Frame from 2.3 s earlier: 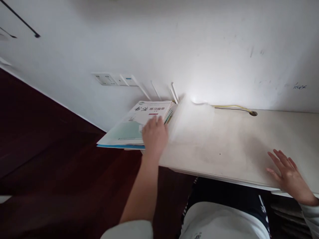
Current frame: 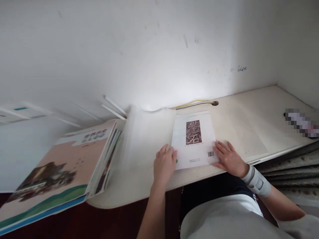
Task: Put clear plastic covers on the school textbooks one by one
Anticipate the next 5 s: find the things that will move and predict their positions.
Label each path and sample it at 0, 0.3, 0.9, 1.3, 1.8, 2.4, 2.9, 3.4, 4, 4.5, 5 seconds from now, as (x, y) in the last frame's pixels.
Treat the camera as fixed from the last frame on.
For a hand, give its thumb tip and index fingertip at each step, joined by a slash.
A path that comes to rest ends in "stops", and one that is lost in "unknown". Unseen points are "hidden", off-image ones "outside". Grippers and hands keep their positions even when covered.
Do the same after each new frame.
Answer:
white and green calligraphy textbook: (193, 139) (193, 139) (193, 139) (197, 135) (202, 136) (200, 138) (202, 138) (206, 135) (205, 136) (208, 135) (208, 136)
clear plastic book cover: (217, 135) (217, 135) (217, 135) (217, 135) (217, 135) (217, 135) (217, 135) (214, 135) (209, 135) stops
left hand: (174, 152)/(173, 150) (174, 153)/(171, 151) (175, 152)/(172, 150) (206, 151)/(196, 132) (221, 156)/(227, 146) (219, 159)/(218, 140) (231, 151)/(235, 145) (239, 151)/(242, 145) (235, 149)/(238, 143) (241, 149)/(241, 142) (243, 151)/(242, 146)
right hand: (213, 163)/(212, 149) (215, 161)/(211, 149) (214, 161)/(211, 149) (214, 161)/(211, 148) (238, 148)/(238, 139) (219, 149)/(223, 156) (251, 141)/(249, 136) (250, 143)/(248, 137) stops

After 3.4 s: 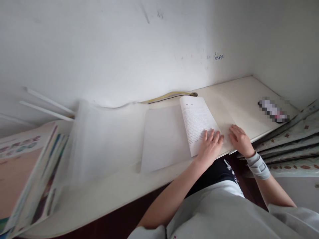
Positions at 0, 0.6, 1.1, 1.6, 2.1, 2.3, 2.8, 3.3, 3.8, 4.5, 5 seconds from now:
white and green calligraphy textbook: (183, 131) (182, 132) (185, 131) (185, 132) (186, 131) (186, 131) (187, 131) (189, 130) (190, 130) stops
left hand: (219, 143)/(222, 137) (215, 142)/(218, 135) (220, 141)/(221, 134) (222, 143)/(222, 138) (208, 149)/(213, 140) (208, 148)/(214, 140) (212, 147)/(218, 139) (216, 146)/(221, 139) (218, 145)/(223, 138) (213, 144)/(218, 137) (214, 143)/(218, 137)

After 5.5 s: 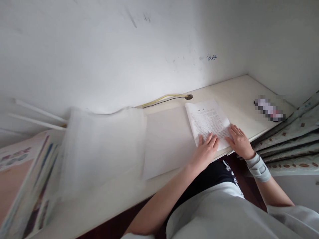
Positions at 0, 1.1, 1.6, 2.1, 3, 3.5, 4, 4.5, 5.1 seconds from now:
white and green calligraphy textbook: (189, 133) (192, 132) (194, 133) (191, 134) (218, 127) (218, 128) (212, 130) stops
clear plastic book cover: (190, 133) (196, 130) (197, 130) (198, 129) (192, 133) stops
left hand: (215, 147)/(219, 140) (157, 138)/(153, 131) (149, 144)/(146, 145) (160, 122)/(162, 124) (201, 146)/(195, 133) (201, 146)/(195, 133) (207, 137)/(206, 130) (217, 126)/(223, 128) (203, 132)/(204, 135)
right hand: (226, 138)/(228, 128) (209, 146)/(205, 137) (198, 153)/(194, 146) (191, 136)/(186, 128) (233, 118)/(230, 112) (233, 121)/(232, 122) (228, 125)/(220, 115) (221, 128)/(215, 116) (216, 139)/(217, 117)

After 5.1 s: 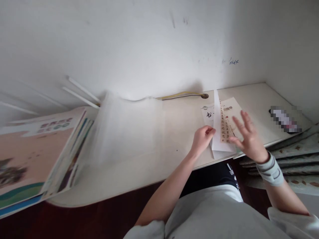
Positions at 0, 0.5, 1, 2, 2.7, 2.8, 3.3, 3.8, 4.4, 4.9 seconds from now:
white and green calligraphy textbook: (224, 129) (224, 128) (220, 128) (220, 130) stops
clear plastic book cover: (204, 131) (204, 131) (200, 130) (200, 133) (197, 132) (197, 133) (199, 133) (200, 133) stops
left hand: (216, 130)/(216, 134) (187, 147)/(181, 135) (187, 147)/(182, 134) (179, 147)/(182, 143) (179, 147)/(181, 141) (177, 146)/(181, 142) (180, 147)/(182, 142) (179, 147)/(181, 141) (187, 144)/(179, 134) (182, 141)/(183, 138)
right hand: (228, 139)/(233, 118) (204, 153)/(202, 137) (198, 153)/(198, 141) (195, 155)/(195, 142) (193, 161)/(193, 144) (192, 161)/(192, 143) (189, 169)/(189, 150) (199, 124)/(201, 112) (200, 127)/(202, 116) (186, 128)/(184, 118)

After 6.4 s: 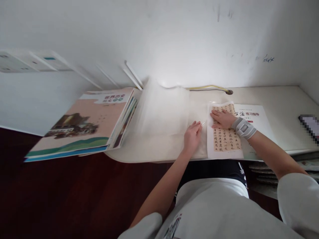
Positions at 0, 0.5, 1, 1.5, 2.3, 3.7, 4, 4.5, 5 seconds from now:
white and green calligraphy textbook: (240, 131) (239, 128) (240, 128) (240, 128) (239, 128) (235, 128) (235, 128) (234, 128) (233, 128)
left hand: (201, 127)/(204, 124) (208, 137)/(206, 126) (202, 140)/(209, 135) (207, 142)/(206, 142) (210, 140)/(213, 137) (224, 149)/(227, 140) (223, 150)/(228, 141) (220, 149)/(223, 140) (225, 152)/(230, 143)
right hand: (212, 126)/(210, 114) (211, 123)/(210, 113) (212, 156)/(207, 138) (212, 153)/(211, 138) (226, 133)/(223, 124) (224, 125)/(227, 113) (224, 127)/(226, 113) (224, 127)/(226, 113) (221, 129)/(224, 114)

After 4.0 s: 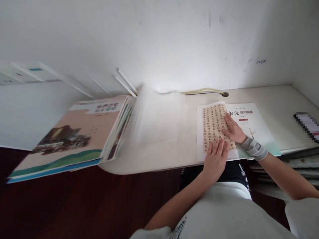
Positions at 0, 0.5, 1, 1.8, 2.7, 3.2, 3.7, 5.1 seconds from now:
white and green calligraphy textbook: (233, 130) (231, 130) (230, 130) (228, 132) (228, 132) (234, 131) (243, 126) (242, 129)
clear plastic book cover: (224, 131) (224, 131) (224, 131) (224, 131) (224, 131) (217, 125) (242, 125) (242, 127)
left hand: (223, 153)/(227, 143) (219, 152)/(222, 143) (224, 155)/(229, 146) (218, 155)/(221, 147) (176, 147)/(175, 136) (195, 119)/(195, 110) (239, 122)/(231, 110) (238, 122)/(231, 110)
right hand: (221, 130)/(223, 115) (221, 130)/(223, 116) (219, 132)/(220, 117) (218, 135)/(218, 121) (220, 149)/(221, 129) (228, 142)/(225, 128) (284, 138)/(269, 122) (252, 95)/(249, 105)

